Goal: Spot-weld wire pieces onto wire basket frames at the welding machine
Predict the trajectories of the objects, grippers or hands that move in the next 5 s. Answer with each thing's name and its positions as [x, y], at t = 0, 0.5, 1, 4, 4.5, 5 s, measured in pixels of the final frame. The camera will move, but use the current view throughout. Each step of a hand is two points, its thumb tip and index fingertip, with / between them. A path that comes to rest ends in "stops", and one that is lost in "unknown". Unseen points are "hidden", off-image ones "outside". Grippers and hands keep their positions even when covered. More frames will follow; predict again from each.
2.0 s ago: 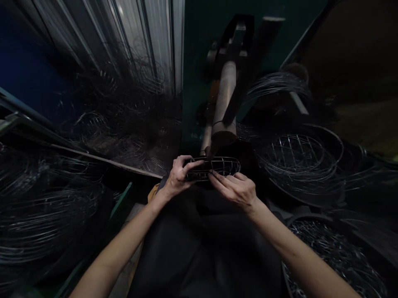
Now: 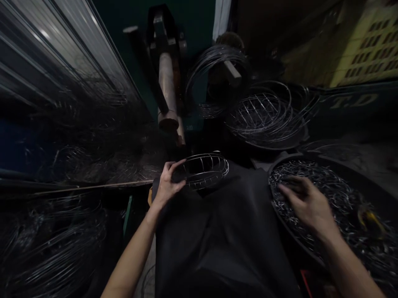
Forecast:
left hand: [184, 180]/[184, 161] [189, 181]/[194, 161] [191, 179]/[192, 159] [185, 181]/[167, 159] [188, 176]/[185, 159] [191, 180]/[194, 162]

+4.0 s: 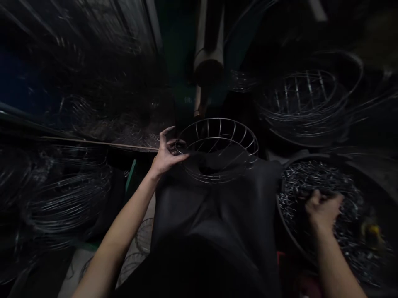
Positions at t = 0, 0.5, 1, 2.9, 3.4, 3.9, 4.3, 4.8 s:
round wire basket frame: [216, 150] [212, 148] [213, 150] hidden hidden [212, 168] [215, 168] [217, 151]
left hand: [191, 156]/[176, 130] [196, 152]/[196, 133] [198, 156]/[205, 138] unknown
right hand: [320, 197]/[327, 187] [255, 189]/[254, 186] [213, 155]/[210, 144] [215, 150]/[211, 141] unknown

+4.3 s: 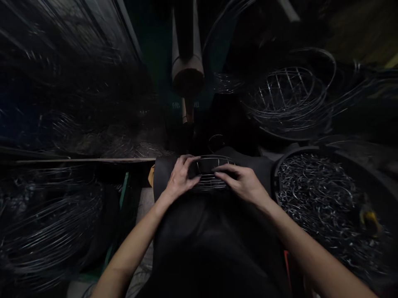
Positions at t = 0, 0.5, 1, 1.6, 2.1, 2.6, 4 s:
round wire basket frame: [211, 172] [211, 155] [207, 141] [202, 136] [196, 133] [194, 161] [161, 185]
left hand: [199, 175]/[200, 158] [195, 162]/[198, 144] [194, 155]/[195, 136] [190, 150]/[190, 132] [179, 143]/[175, 125] [172, 173]/[162, 154] [132, 166]/[137, 151]
right hand: [224, 176]/[218, 170] [216, 157]/[206, 155] [214, 152]/[204, 149] [208, 151]/[198, 145] [243, 184]/[236, 169] [251, 182]/[248, 178] [189, 165]/[186, 163]

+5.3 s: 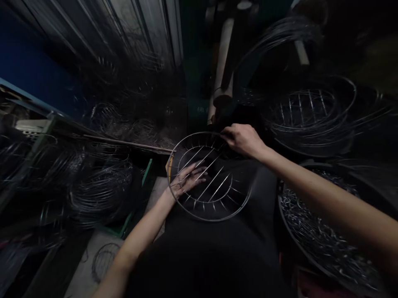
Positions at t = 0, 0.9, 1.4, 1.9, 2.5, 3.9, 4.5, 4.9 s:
round wire basket frame: [210, 175] [223, 127] [226, 105] [206, 161] [195, 156] [196, 156] [199, 153] [195, 153]
left hand: [194, 166]/[203, 163] [193, 126]/[216, 132] [184, 110]/[211, 114] [200, 147]/[207, 146] [190, 147]/[196, 139] [191, 147]/[194, 136] [192, 145]/[194, 134] [192, 142]/[200, 140]

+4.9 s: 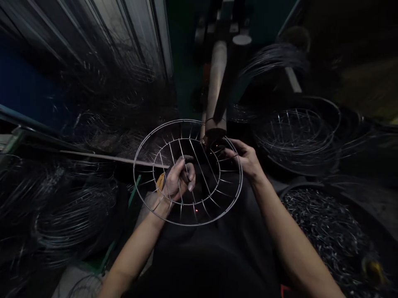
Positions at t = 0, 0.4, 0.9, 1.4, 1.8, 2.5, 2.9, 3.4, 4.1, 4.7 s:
round wire basket frame: [188, 171] [191, 170] [184, 172] [187, 170] [183, 172] [188, 175] [189, 176] [188, 171] [184, 173] [191, 181]
left hand: [184, 160]/[193, 158] [187, 159]/[190, 160] [185, 160]/[185, 169] [185, 159]/[185, 168] [183, 164]/[183, 172] [187, 167]/[186, 172] [192, 168]/[190, 174] [190, 165]/[190, 170] [182, 165]/[191, 165] [197, 174]/[205, 167]
right hand: [222, 146]/[221, 139] [217, 141]/[222, 138] [227, 159]/[227, 149] [216, 144]/[220, 144] [220, 147]/[221, 144] [218, 144]/[220, 142] [230, 158]/[227, 152] [216, 142]/[217, 138] [222, 152]/[220, 144] [216, 145]/[216, 143]

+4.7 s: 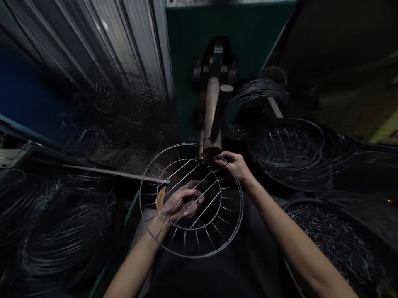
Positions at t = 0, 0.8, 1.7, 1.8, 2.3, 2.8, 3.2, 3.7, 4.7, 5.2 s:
round wire basket frame: [191, 197] [190, 194] [187, 189] [185, 190] [187, 192] [186, 188] [180, 187] [183, 187] [181, 183] [185, 183]
left hand: [197, 189]/[205, 182] [196, 186]/[203, 179] [193, 181]/[196, 170] [192, 182]/[195, 170] [194, 181]/[194, 167] [192, 177]/[192, 165] [188, 179]/[188, 166] [188, 175]/[185, 163] [192, 169]/[196, 170] [192, 166]/[195, 170]
right hand: [215, 161]/[215, 159] [219, 162]/[217, 158] [213, 157]/[212, 155] [213, 157]/[212, 155] [218, 161]/[217, 158] [214, 156]/[214, 153] [219, 161]/[217, 155] [214, 157]/[211, 153] [222, 169]/[219, 162] [214, 157]/[214, 156]

